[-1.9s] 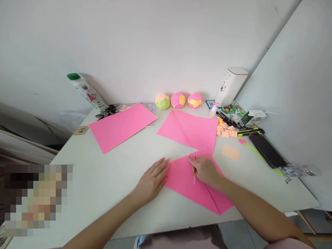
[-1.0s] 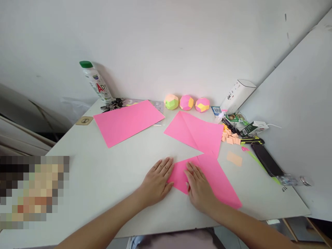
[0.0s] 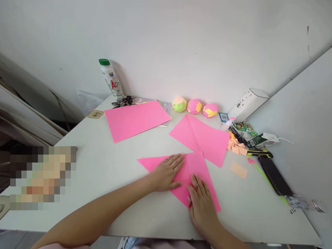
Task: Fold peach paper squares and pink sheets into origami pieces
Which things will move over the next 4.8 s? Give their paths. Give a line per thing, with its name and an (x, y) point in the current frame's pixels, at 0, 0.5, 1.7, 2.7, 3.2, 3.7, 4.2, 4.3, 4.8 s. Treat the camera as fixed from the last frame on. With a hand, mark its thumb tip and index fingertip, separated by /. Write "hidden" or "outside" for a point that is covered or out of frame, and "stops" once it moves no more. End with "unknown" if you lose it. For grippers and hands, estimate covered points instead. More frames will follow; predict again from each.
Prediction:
thin red pen: (190, 201) (201, 164) (199, 154) (199, 154) (197, 149) (197, 148) (221, 205) (224, 220) (219, 226)
left hand: (184, 183)/(185, 161) (188, 199)/(187, 162) (188, 202)/(188, 163) (188, 203)/(187, 162) (188, 202)/(189, 166) (196, 204)/(189, 174) (198, 214)/(189, 177) (198, 214)/(189, 177) unknown
right hand: (195, 200)/(186, 187) (202, 158)/(193, 169) (187, 152)/(191, 156) (187, 152)/(191, 156) (187, 146)/(192, 149) (186, 147)/(192, 150) (209, 200)/(210, 204) (210, 214)/(213, 221) (206, 221)/(208, 227)

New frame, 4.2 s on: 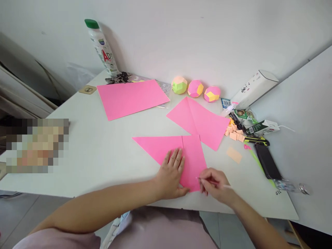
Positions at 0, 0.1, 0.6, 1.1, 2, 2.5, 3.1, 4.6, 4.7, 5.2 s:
folded pink paper sheet: (182, 158) (182, 158) (182, 158) (182, 158) (182, 158) (182, 158) (170, 170) (168, 168) stops
thin red pen: (213, 183) (214, 195) (209, 200) (207, 200) (207, 200) (208, 199) (237, 159) (214, 164) (197, 164) (185, 136)
small peach paper rectangle: (234, 155) (234, 155) (234, 155) (234, 155) (234, 155) (234, 155) (233, 153) (212, 152) (192, 137) (181, 124)
right hand: (201, 177)/(202, 181) (202, 190)/(204, 195) (197, 195)/(198, 200) (197, 195)/(198, 200) (197, 195)/(197, 199) (197, 195)/(198, 200) (234, 159)/(230, 155) (215, 156)/(209, 150) (199, 160)/(190, 157) (185, 134)/(182, 131)

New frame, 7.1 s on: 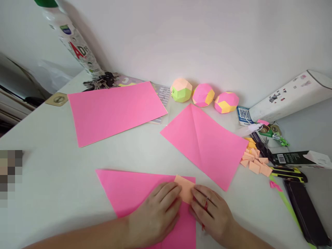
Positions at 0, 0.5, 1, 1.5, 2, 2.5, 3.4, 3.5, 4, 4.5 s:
left hand: (178, 209)/(183, 202) (175, 210)/(181, 208) (173, 207)/(178, 209) (174, 213)/(181, 212) (174, 209)/(179, 210) (174, 210)/(182, 207) (175, 211)/(185, 199) stops
right hand: (195, 206)/(191, 202) (195, 204)/(191, 202) (200, 200)/(192, 197) (196, 200)/(192, 198) (198, 198)/(193, 199) stops

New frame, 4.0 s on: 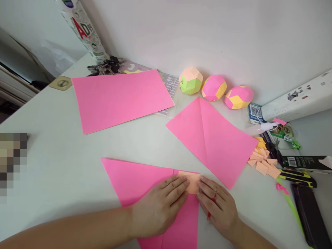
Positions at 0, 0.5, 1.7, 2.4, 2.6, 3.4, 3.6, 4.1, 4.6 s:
thin red pen: (213, 202) (213, 201) (216, 197) stops
right hand: (202, 199)/(196, 194) (203, 197)/(196, 194) (208, 191)/(199, 192) stops

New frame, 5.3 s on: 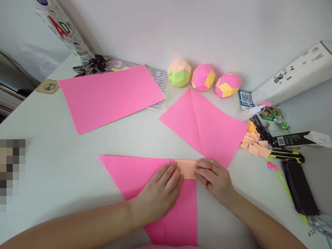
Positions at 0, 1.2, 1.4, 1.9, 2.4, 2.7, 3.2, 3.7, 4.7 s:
thin red pen: (210, 174) (193, 167) (194, 168) (195, 167) (195, 168) (194, 168) (194, 168) (195, 166) (201, 176)
left hand: (179, 190)/(183, 176) (184, 199)/(185, 171) (184, 199)/(184, 171) (184, 200)/(184, 171) (184, 199)/(184, 171) (184, 199)/(184, 171) (184, 199)/(185, 171) (184, 199)/(185, 171) (179, 192)/(182, 178)
right hand: (202, 170)/(195, 175) (179, 158)/(177, 162) (179, 160)/(183, 166) (178, 159)/(183, 165) (178, 159)/(183, 166) (178, 159)/(183, 166) (178, 159)/(182, 166) (179, 157)/(184, 163) (190, 171)/(188, 161)

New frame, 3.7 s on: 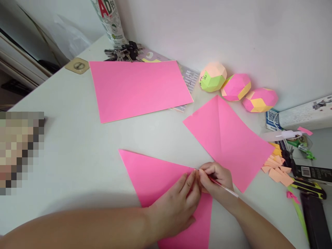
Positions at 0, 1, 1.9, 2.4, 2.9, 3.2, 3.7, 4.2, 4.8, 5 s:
folded pink paper sheet: (173, 201) (173, 201) (181, 201) (181, 199) (182, 205) (182, 206) (183, 167) stops
thin red pen: (220, 185) (222, 196) (235, 197) (238, 202) (238, 202) (239, 201) (237, 205) (223, 206) (215, 209) (216, 208)
small peach paper rectangle: (201, 185) (207, 187) (220, 181) (222, 187) (222, 186) (223, 186) (218, 189) (202, 201) (200, 205) (201, 204)
left hand: (198, 215)/(202, 185) (194, 207)/(199, 192) (176, 184)/(174, 166) (174, 182)/(173, 170) (176, 186)/(171, 175) (173, 186)/(174, 175) (170, 144)/(179, 144) (186, 186)/(191, 159) (190, 201)/(195, 194) (189, 198)/(196, 192)
right hand: (201, 170)/(206, 179) (210, 187)/(211, 177) (226, 191)/(227, 183) (228, 195)/(230, 188) (228, 195)/(230, 187) (229, 196)/(232, 187) (230, 200)/(228, 185) (213, 202)/(211, 194) (208, 203)/(205, 201) (208, 202)/(205, 202)

